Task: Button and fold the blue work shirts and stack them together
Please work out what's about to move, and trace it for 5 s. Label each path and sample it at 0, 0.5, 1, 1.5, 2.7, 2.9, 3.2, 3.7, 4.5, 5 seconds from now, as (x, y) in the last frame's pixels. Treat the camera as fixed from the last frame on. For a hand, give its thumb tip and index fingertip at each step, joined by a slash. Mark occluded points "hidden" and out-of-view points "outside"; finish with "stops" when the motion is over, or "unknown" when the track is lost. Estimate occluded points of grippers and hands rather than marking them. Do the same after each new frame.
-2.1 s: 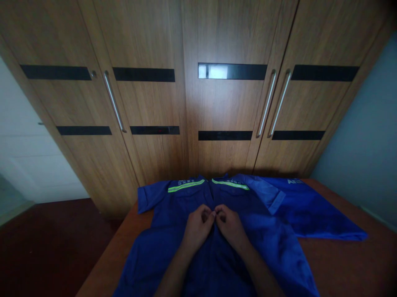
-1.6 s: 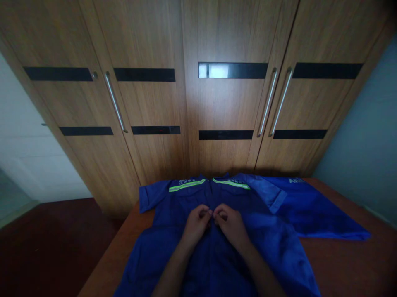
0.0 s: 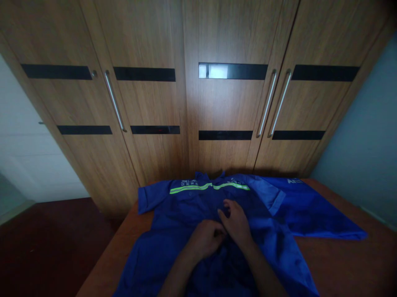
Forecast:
blue work shirt with reflective stripe: (216, 245) (215, 239) (216, 238) (217, 237) (216, 239) stops
left hand: (220, 237)/(229, 240) (213, 212)/(215, 207) (212, 211)/(215, 210) (214, 199)/(211, 200) (212, 206)/(216, 202) (212, 208)/(217, 204) (212, 212)/(216, 204) (211, 210)/(210, 204) (216, 213)/(214, 207) (214, 212)/(215, 206)
right hand: (223, 210)/(221, 206) (225, 222)/(219, 211) (227, 212)/(223, 209) (219, 204)/(217, 200) (217, 210)/(216, 202) (215, 214)/(216, 203) (215, 218)/(212, 204) (212, 221)/(210, 202) (221, 209)/(218, 210) (220, 206)/(218, 208)

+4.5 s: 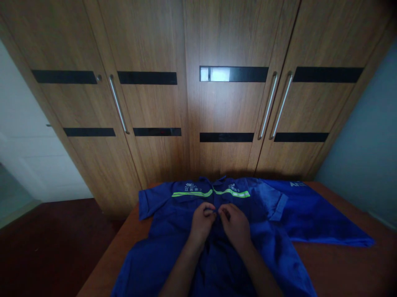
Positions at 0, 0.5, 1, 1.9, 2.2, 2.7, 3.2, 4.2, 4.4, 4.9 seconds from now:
left hand: (217, 216)/(215, 210) (215, 215)/(216, 208) (206, 207)/(213, 208) (210, 217)/(220, 217) (211, 215)/(215, 211) (211, 213)/(214, 214) (211, 204)/(213, 205) (212, 207)/(216, 208) (212, 208)/(217, 208) (214, 210)/(220, 210)
right hand: (222, 212)/(218, 213) (220, 208)/(219, 211) (219, 219)/(217, 222) (218, 214)/(218, 218) (222, 217)/(223, 223) (226, 210)/(222, 210) (224, 206)/(223, 204) (220, 209)/(221, 210) (219, 213)/(220, 208) (217, 218)/(219, 207)

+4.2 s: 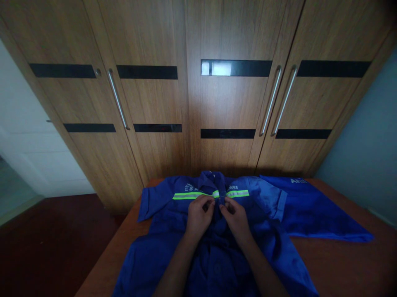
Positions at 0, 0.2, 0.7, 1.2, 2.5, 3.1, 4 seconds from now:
left hand: (212, 203)/(216, 203) (212, 203)/(218, 204) (214, 205)/(221, 205) (214, 204)/(219, 204) (218, 204)/(217, 202) (216, 214)/(216, 219) (211, 208)/(206, 192)
right hand: (220, 205)/(221, 205) (219, 208)/(220, 203) (217, 213)/(219, 202) (218, 216)/(217, 200) (222, 203)/(223, 209) (227, 206)/(225, 214) (225, 215)/(224, 219)

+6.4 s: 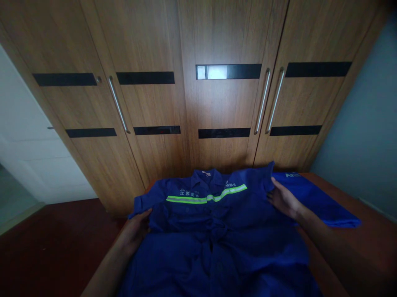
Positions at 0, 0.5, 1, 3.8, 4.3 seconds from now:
blue work shirt with reflective stripe: (212, 236) (212, 236) (216, 225) (216, 226) (216, 228)
right hand: (272, 177)/(260, 181) (264, 195)/(259, 196) (277, 172)/(274, 175) unknown

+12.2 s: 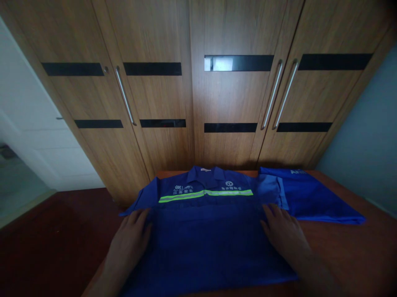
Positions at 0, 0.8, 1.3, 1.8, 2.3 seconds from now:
left hand: (152, 223)/(153, 211) (213, 266)/(218, 235) (212, 269)/(218, 237) stops
right hand: (264, 220)/(260, 207) (280, 193)/(280, 190) unknown

